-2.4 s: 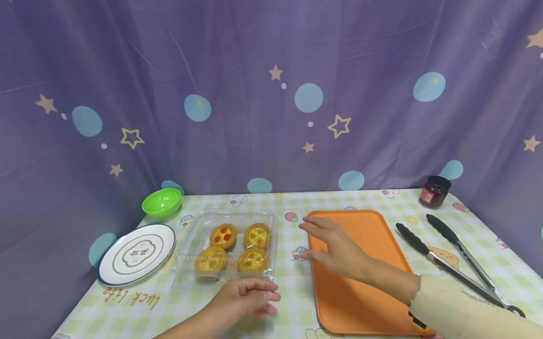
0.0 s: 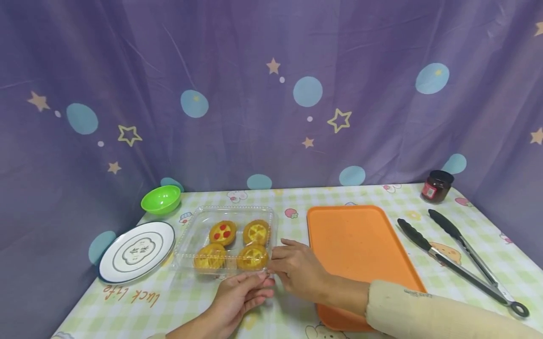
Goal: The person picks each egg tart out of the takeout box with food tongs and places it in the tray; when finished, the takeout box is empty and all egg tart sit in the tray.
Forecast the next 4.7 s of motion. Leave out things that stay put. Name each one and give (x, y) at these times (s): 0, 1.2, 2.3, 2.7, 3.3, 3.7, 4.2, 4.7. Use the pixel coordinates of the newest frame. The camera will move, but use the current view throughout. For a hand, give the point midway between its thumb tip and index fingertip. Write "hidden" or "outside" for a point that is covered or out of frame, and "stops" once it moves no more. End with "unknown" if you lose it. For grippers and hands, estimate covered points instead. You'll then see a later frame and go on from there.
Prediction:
clear plastic takeout box: (227, 241) (225, 236) (230, 224) (232, 220) (233, 220) (234, 221) stops
right hand: (264, 271) (256, 231) (267, 165) (270, 154) (269, 148) (271, 157) (266, 162) (288, 172)

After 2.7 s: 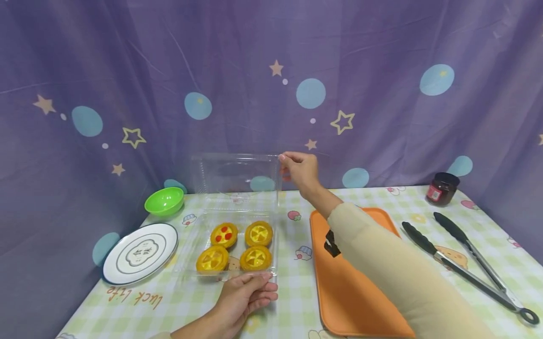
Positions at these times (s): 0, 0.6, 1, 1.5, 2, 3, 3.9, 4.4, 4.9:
left hand: (267, 275) (263, 276) (264, 275) (264, 275) (265, 281) (183, 229) (180, 256) stops
right hand: (273, 156) (272, 149) (274, 159) (268, 164) (291, 174) (369, 198) (455, 245) (458, 259) unknown

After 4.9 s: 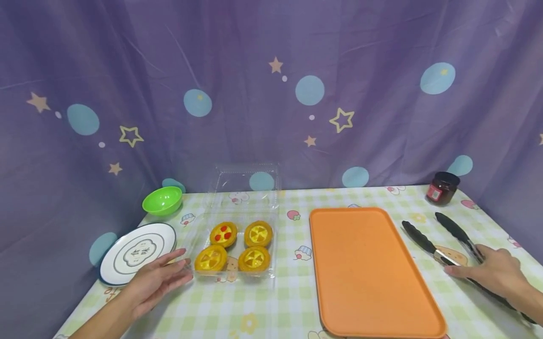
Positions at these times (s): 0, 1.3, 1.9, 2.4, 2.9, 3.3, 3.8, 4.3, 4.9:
black-tipped metal food tongs: hidden (362, 220) (331, 218) (310, 219) (296, 226) (289, 227) (281, 230) stops

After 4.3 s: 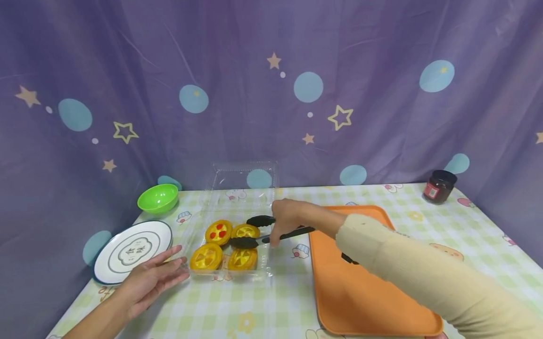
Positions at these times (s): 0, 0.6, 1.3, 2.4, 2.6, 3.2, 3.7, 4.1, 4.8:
black-tipped metal food tongs: (276, 230) (277, 231) (275, 231) (271, 234) (271, 235) (273, 227) (295, 217) (335, 222) (370, 233)
yellow egg tart: (245, 234) (245, 234) (243, 234) (241, 235) (241, 235) (240, 225) (256, 209) (294, 210) (333, 222)
right hand: (269, 236) (273, 239) (268, 236) (261, 240) (262, 239) (268, 235) (286, 227) (322, 228) (359, 240)

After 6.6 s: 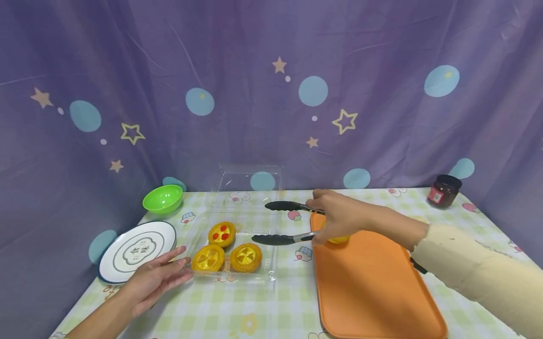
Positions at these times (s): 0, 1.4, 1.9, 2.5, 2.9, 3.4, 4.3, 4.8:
black-tipped metal food tongs: (316, 223) (283, 249) (293, 233) (329, 214) (367, 211) (412, 214) (421, 242) (421, 239)
yellow egg tart: (245, 257) (244, 254) (246, 235) (277, 209) (312, 198) (355, 197) (370, 228) (375, 229)
right hand: (303, 224) (276, 253) (279, 235) (316, 214) (351, 210) (395, 214) (407, 242) (409, 240)

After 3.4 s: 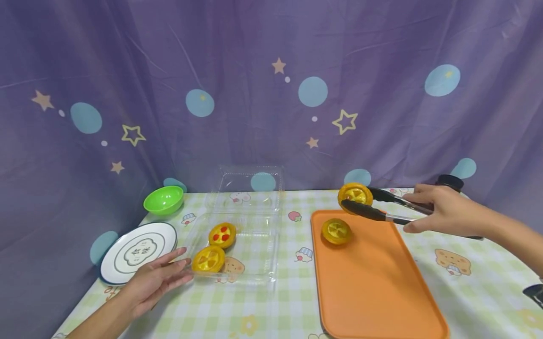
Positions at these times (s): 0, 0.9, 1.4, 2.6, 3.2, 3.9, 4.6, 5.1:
black-tipped metal food tongs: (412, 215) (422, 242) (422, 239) (414, 218) (357, 214) (305, 216) (272, 229) (265, 232)
yellow egg tart: (355, 198) (370, 229) stops
right hand: (395, 215) (408, 243) (410, 240) (396, 218) (340, 214) (290, 217) (262, 232) (257, 239)

